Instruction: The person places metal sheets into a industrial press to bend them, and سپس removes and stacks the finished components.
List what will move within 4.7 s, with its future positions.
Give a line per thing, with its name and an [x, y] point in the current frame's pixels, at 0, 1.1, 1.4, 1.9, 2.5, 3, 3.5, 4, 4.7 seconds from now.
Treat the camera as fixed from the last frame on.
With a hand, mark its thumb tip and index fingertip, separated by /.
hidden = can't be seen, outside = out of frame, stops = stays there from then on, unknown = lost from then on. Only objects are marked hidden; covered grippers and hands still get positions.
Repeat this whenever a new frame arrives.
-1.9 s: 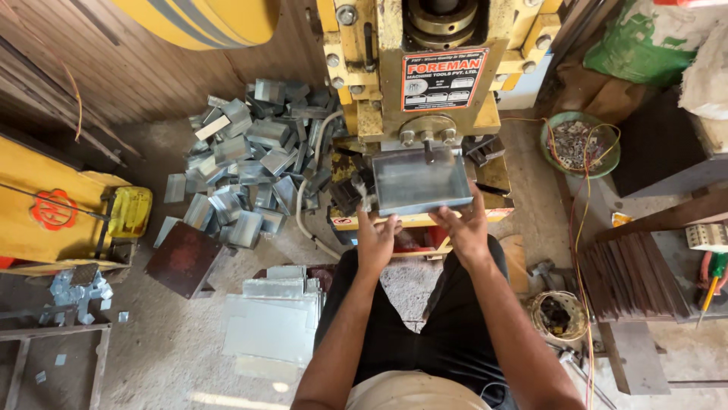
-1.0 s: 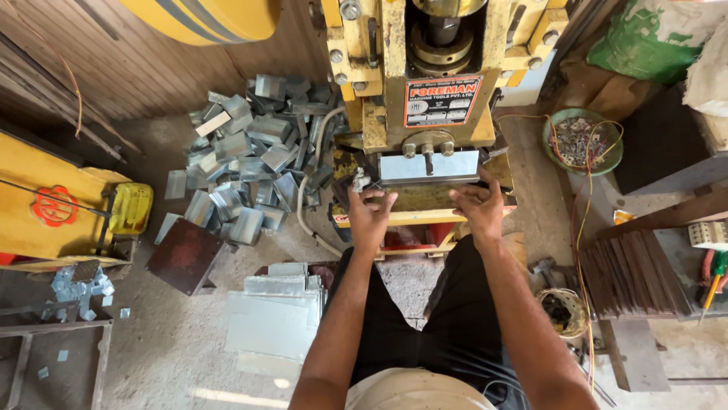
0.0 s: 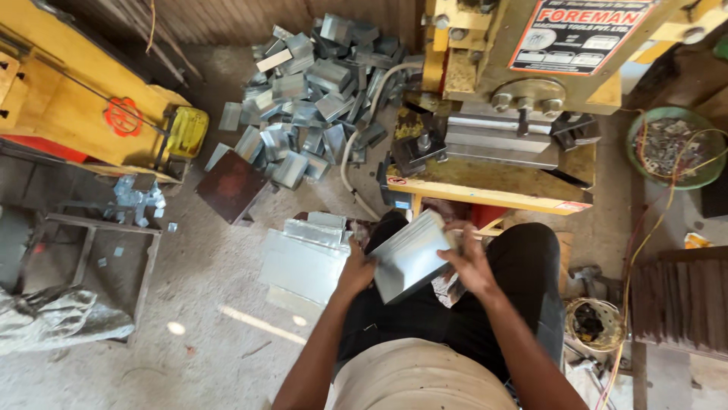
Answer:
galvanized sheet metal piece: [305, 264] [298, 262] [286, 232] [489, 200] [512, 185] [522, 197] [484, 216] [506, 188] [508, 174]
left hand: [376, 256]/[349, 232] [282, 281]/[262, 301] [286, 252]/[268, 247] [433, 192]/[405, 168] [453, 205]/[431, 189] [465, 216]/[434, 184] [445, 235]/[439, 204] [450, 197]/[439, 182] [449, 186]/[432, 183]
right hand: [438, 251]/[447, 229] [450, 239]/[440, 238] [435, 249]/[426, 247] [526, 244]/[517, 240] [556, 225]/[548, 216] [555, 245]/[551, 233] [492, 256]/[499, 235] [543, 226]/[540, 218] [565, 197]/[542, 198]

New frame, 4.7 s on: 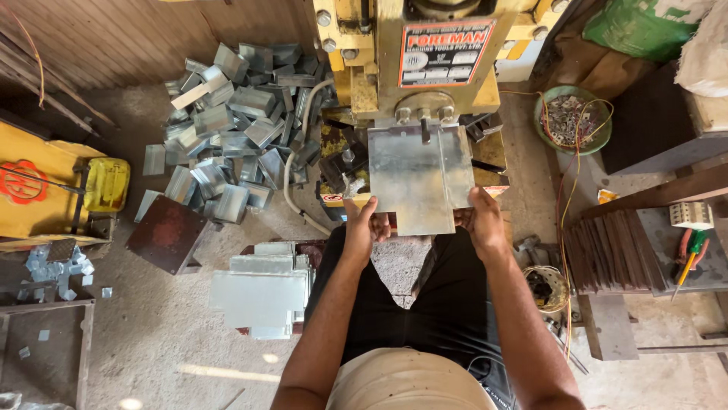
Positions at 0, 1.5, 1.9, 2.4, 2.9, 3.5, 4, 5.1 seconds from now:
galvanized sheet metal piece: [419, 177] [427, 190] [414, 173] [415, 172] [416, 161] [414, 165] [413, 147] [417, 151]
left hand: [373, 197]/[359, 196] [390, 195]/[364, 189] [377, 206]/[362, 200] [357, 191]/[381, 201] [356, 187]/[391, 191] [392, 203]/[385, 198] [394, 218]/[391, 214] [388, 193]/[362, 181]
right hand: [474, 186]/[458, 190] [471, 217]/[464, 211] [471, 194]/[452, 194] [498, 180]/[455, 181] [469, 164]/[465, 165] [427, 202]/[419, 207] [429, 198]/[423, 194] [433, 190]/[461, 158]

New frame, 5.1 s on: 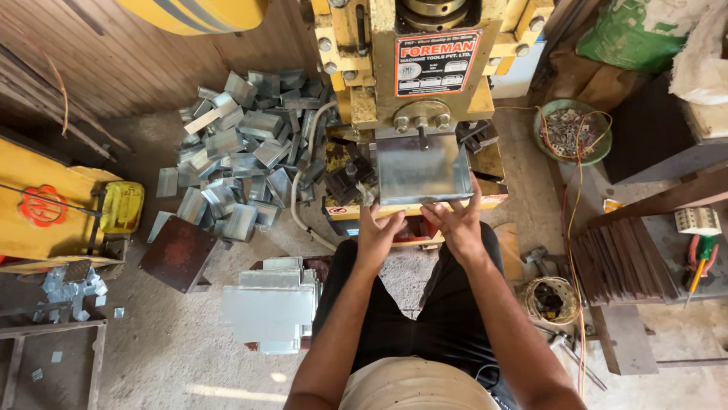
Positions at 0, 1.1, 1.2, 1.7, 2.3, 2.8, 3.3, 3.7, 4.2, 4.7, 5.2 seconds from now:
galvanized sheet metal piece: [423, 170] [427, 166] [429, 170] [380, 257] hidden hidden hidden hidden hidden hidden hidden
galvanized sheet metal piece: [268, 314] [268, 314] [268, 314] [268, 314] [268, 314] [259, 318] [260, 314] [252, 293] [382, 267] [432, 221] [429, 217]
left hand: [396, 209]/[371, 199] [396, 189]/[351, 167] [392, 200]/[353, 176] [348, 278]/[328, 258] [202, 245]/[180, 249] [262, 331]/[236, 351] [260, 335]/[239, 357] [246, 305]/[219, 315] [370, 316]/[370, 308] [364, 238]/[356, 228] [396, 238]/[395, 237]
right hand: [439, 206]/[466, 176] [451, 181]/[464, 160] [470, 184]/[469, 170] [405, 255]/[414, 236] [379, 280]/[370, 276] [406, 268]/[397, 266] [408, 272]/[398, 269] [407, 276]/[398, 272] [460, 246]/[427, 254] [476, 248]/[467, 235] [473, 241]/[492, 218]

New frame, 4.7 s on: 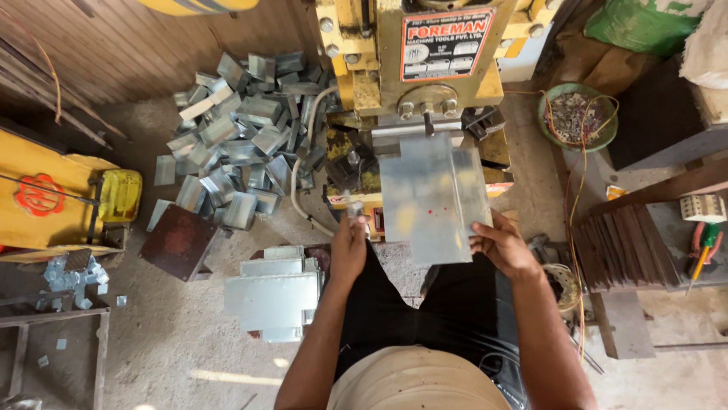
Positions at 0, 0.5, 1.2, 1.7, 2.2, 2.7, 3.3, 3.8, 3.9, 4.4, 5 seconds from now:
galvanized sheet metal piece: [432, 199] [430, 196] [430, 193] [427, 193] [427, 195] [426, 194] [421, 176] [430, 218] [427, 224] [391, 227] [473, 225]
left hand: [364, 218]/[356, 208] [396, 218]/[396, 217] [426, 233]/[407, 212] [447, 237]/[423, 204] [474, 215]/[459, 181] [349, 198]/[350, 194] [387, 199]/[384, 197] [379, 216]/[362, 204] [384, 227]/[365, 208] [372, 236]/[364, 222] [454, 228]/[452, 199]
right hand: [477, 225]/[468, 213] [474, 218]/[493, 195] [473, 226]/[465, 221] [473, 219]/[458, 218] [501, 217]/[450, 217] [482, 214]/[456, 210] [465, 194]/[464, 182] [466, 246]/[464, 229] [464, 250]/[463, 236] [373, 294]/[375, 265] [485, 248]/[484, 236]

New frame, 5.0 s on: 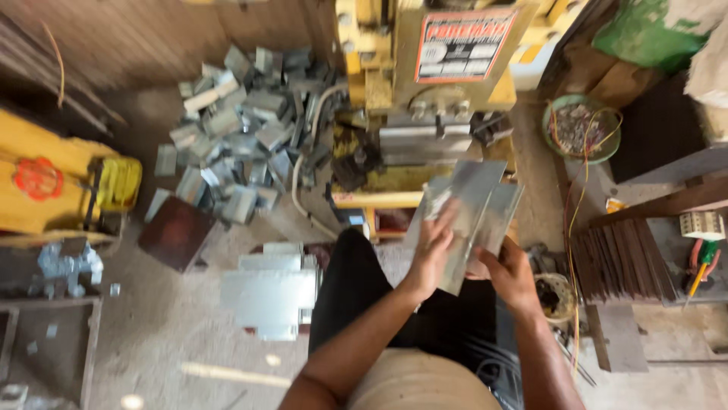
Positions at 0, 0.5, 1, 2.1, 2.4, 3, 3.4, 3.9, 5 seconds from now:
galvanized sheet metal piece: [466, 224] [422, 183] [417, 173] [431, 171] [428, 176] [416, 173] [417, 171] [417, 166] [417, 159]
left hand: [448, 228]/[446, 199] [382, 215]/[367, 199] [376, 199]/[382, 205] [394, 212]/[419, 201] [411, 202]/[405, 187] [376, 203]/[348, 195] [363, 188]/[348, 187] [352, 188]/[384, 186] [399, 215]/[404, 217]
right hand: [478, 248]/[477, 236] [461, 200]/[456, 190] [465, 184]/[469, 164] [449, 228]/[439, 229] [518, 208]/[506, 212] [483, 187]/[450, 192] [496, 175]/[447, 182] [458, 163]/[450, 164] [428, 196]/[426, 199]

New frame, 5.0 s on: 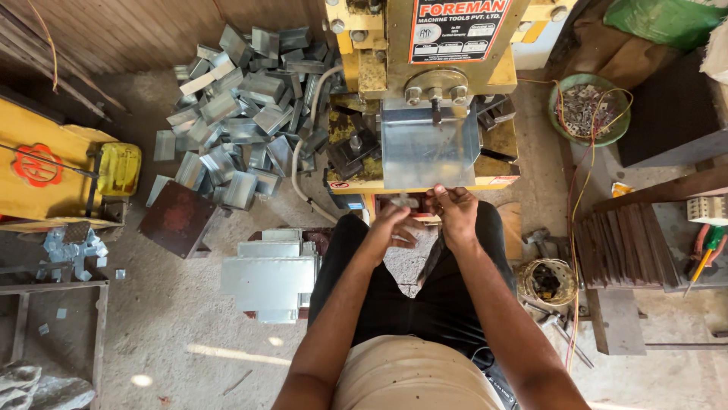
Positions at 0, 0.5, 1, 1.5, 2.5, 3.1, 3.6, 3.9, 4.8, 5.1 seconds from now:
galvanized sheet metal piece: [429, 146] [434, 122] [450, 210] [428, 133] [433, 133] [411, 208] [183, 157] hidden hidden hidden
left hand: [408, 204]/[412, 206] [438, 137]/[445, 149] [408, 181]/[424, 195] [393, 167]/[371, 149] [403, 156]/[359, 136] [377, 225]/[351, 212] [212, 234]/[190, 228] [241, 241]/[205, 248] [258, 293]/[242, 313] [241, 305]/[213, 316]
right hand: [438, 186]/[436, 188] [476, 181]/[458, 184] [507, 187]/[485, 160] [449, 162]/[469, 122] [458, 152]/[470, 123] [449, 208]/[464, 191] [367, 260]/[359, 257] [383, 254]/[376, 252] [392, 250]/[385, 248] [390, 251]/[384, 250]

